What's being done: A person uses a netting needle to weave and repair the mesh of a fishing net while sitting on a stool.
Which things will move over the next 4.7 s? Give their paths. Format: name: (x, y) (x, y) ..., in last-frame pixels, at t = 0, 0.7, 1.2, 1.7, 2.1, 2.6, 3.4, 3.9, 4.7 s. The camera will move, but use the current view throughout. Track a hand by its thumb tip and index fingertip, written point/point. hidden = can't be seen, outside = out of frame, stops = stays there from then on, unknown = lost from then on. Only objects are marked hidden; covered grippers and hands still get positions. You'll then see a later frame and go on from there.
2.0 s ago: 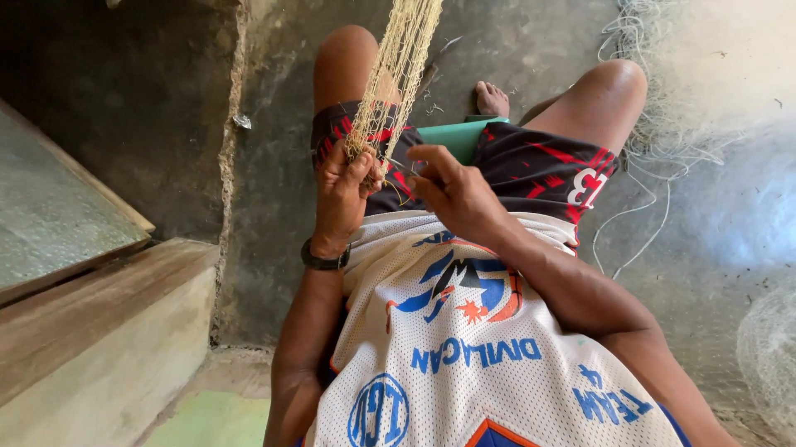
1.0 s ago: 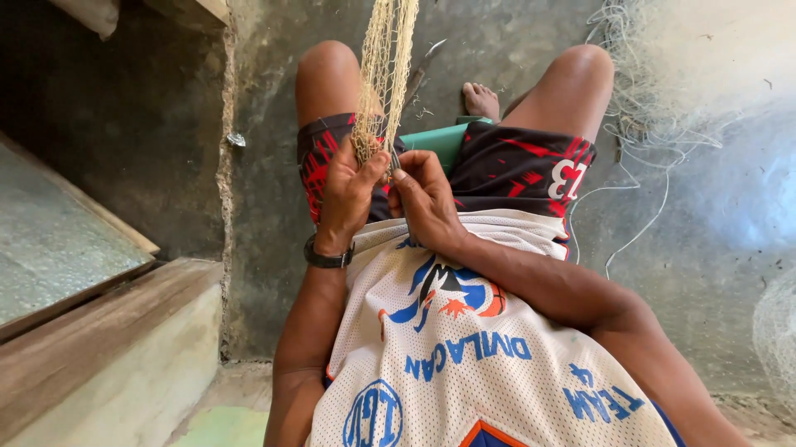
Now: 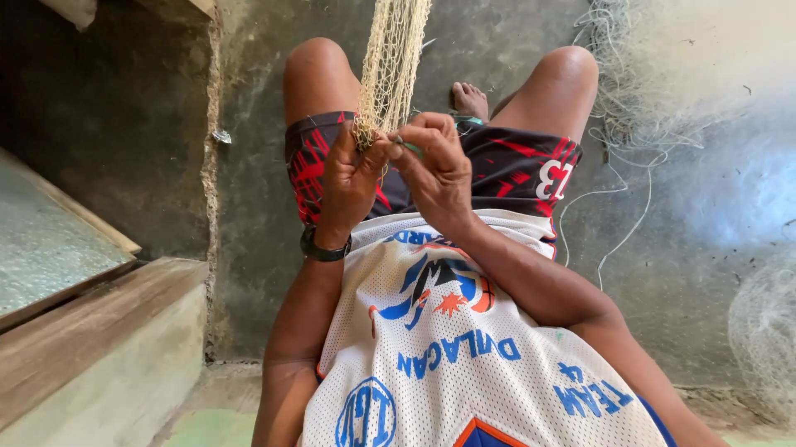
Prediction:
beige fishing net: (392, 70) (386, 77) (385, 75) (377, 70) (381, 117) (387, 80) (392, 87) (396, 79) (397, 72)
slim grey netting needle: (413, 147) (516, 125) (500, 104) (424, 148) (285, 58) hidden hidden hidden (421, 144)
left hand: (384, 142)/(384, 146) (394, 154)/(395, 136) (386, 149)/(390, 145) (372, 140)/(387, 128) (383, 153)/(393, 147) (381, 153)/(387, 143) (397, 170)/(397, 149) (382, 141)/(391, 136) (375, 130)/(388, 123)
right hand: (390, 150)/(391, 132) (579, 110)/(561, 104) (567, 77)/(541, 74) (479, 120)/(459, 108) (357, 26)/(361, 55) (335, 67)/(334, 74) (345, 157)/(327, 144) (277, 246)/(227, 231) (432, 152)/(424, 143)

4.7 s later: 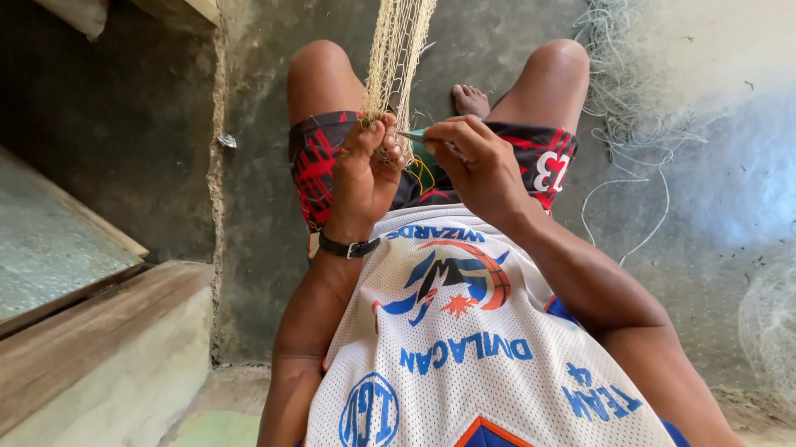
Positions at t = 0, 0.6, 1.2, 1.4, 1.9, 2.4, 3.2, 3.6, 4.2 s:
beige fishing net: (396, 67) (400, 62) (398, 54) (399, 55) (402, 64) (402, 73) (400, 67) (402, 63) (414, 71)
slim grey netting needle: (420, 135) (417, 132) (401, 132) (409, 136) (506, 201) (431, 240) (390, 338) (346, 325) (283, 306)
left hand: (376, 125)/(388, 118) (388, 127)/(398, 112) (396, 144)/(396, 138) (401, 143)/(403, 141) (402, 133)/(408, 118) (397, 134)/(407, 130) (389, 138)/(399, 134) (387, 140)/(392, 127) (408, 153)/(415, 140)
right hand: (432, 144)/(423, 134) (417, 137)/(420, 120) (390, 145)/(392, 104) (399, 145)/(400, 108) (556, 221)/(528, 192) (431, 245)/(416, 242) (389, 340)/(379, 333) (378, 356)/(375, 348) (301, 327)/(274, 279)

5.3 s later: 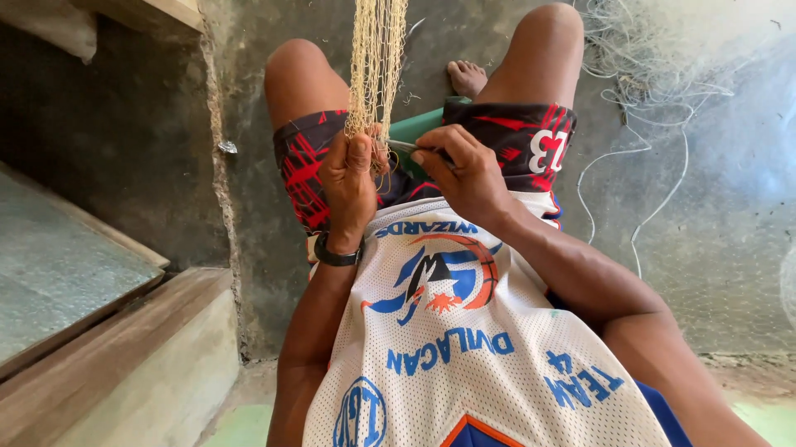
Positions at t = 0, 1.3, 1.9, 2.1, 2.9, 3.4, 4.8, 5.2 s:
beige fishing net: (376, 72) (369, 71) (369, 70) (362, 72) (365, 74) (365, 79) (381, 86) (383, 86)
slim grey netting needle: (408, 148) (366, 169) (361, 173) (364, 251) (479, 221) (437, 198) (480, 122) (492, 100)
left hand: (359, 136)/(377, 130) (359, 142)/(367, 160) (359, 151)/(362, 155) (357, 146)/(371, 135) (358, 151)/(369, 134) (371, 172)/(371, 138) (386, 155)/(392, 149) (388, 156)/(394, 153)
right hand: (420, 151)/(418, 141) (383, 171)/(375, 162) (356, 178)/(345, 174) (365, 271)/(357, 285) (546, 219)/(527, 234) (412, 213)/(402, 212) (441, 38)/(406, 40) (477, 21)/(514, 41)

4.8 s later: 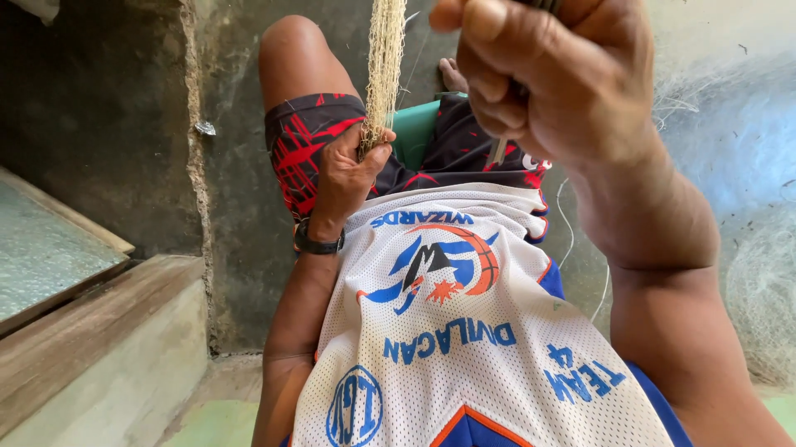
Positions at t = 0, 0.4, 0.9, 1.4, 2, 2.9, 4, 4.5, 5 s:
beige fishing net: (384, 72) (386, 72) (389, 68) (382, 59) (394, 50) (375, 50) (391, 59) (398, 58) (374, 63)
slim grey netting needle: (512, 106) (515, 87) (408, 208) (383, 215) (270, 282) (410, 138) (412, 147) (572, 222) (542, 180)
left hand: (386, 144)/(391, 138) (387, 145)/(393, 143) (396, 151)/(396, 126) (355, 126)/(375, 118) (397, 150)/(392, 110) (348, 122)/(367, 112) (363, 131)/(378, 121) (382, 131)/(399, 130) (373, 158)/(376, 126)
right hand: (485, 11)/(442, 13) (508, 3)/(543, 28) (394, 238)/(349, 221) (399, 234)/(362, 222) (292, 300)/(264, 287) (420, 148)/(415, 134) (413, 157)/(416, 129) (546, 229)/(539, 213) (519, 200)/(508, 205)

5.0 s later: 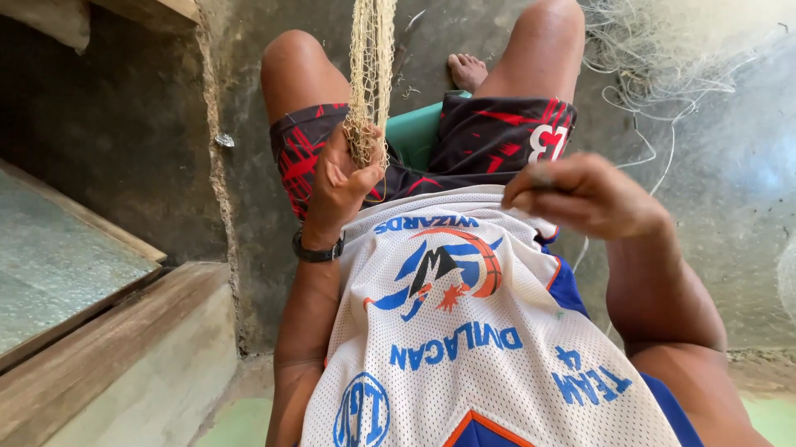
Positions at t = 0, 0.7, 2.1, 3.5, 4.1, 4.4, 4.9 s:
beige fishing net: (371, 75) (377, 76) (373, 79) (373, 77) (389, 79) stops
slim grey netting needle: (542, 181) (569, 113) (404, 168) (404, 172) (400, 189) (529, 195) (509, 185)
left hand: (375, 167)/(376, 135) (380, 166)/(383, 165) (358, 157)/(368, 151) (362, 157)/(371, 151) (386, 157)/(389, 161) (381, 160)/(384, 159) (404, 166)/(402, 147)
right hand: (519, 203)/(510, 208) (549, 96)/(539, 104) (422, 176)/(409, 162) (419, 179)/(408, 167) (400, 183)/(394, 173) (523, 203)/(507, 184) (508, 194)/(499, 180)

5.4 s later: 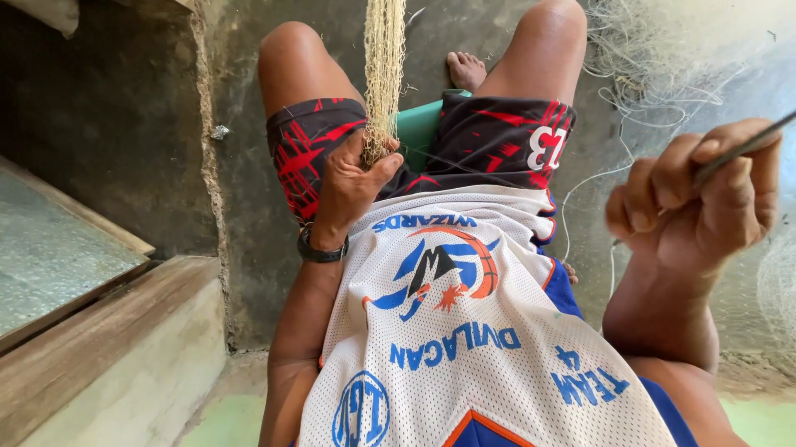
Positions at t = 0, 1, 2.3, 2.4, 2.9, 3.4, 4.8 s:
beige fishing net: (383, 77) (378, 78) (368, 49) (367, 39) outside (424, 14) (371, 30)
slim grey netting needle: (734, 154) (681, 196) (488, 222) stops
left hand: (398, 155)/(395, 145) (393, 152)/(388, 150) (372, 125)/(377, 124) (367, 128)/(372, 125) (384, 131)/(396, 141) (391, 177)/(402, 183) (381, 104)/(365, 111)
right hand: (736, 162)/(706, 160) (638, 217)/(620, 203) (445, 4)/(454, 4) (440, 1)/(438, 13) outside outside (382, 97)/(387, 87)

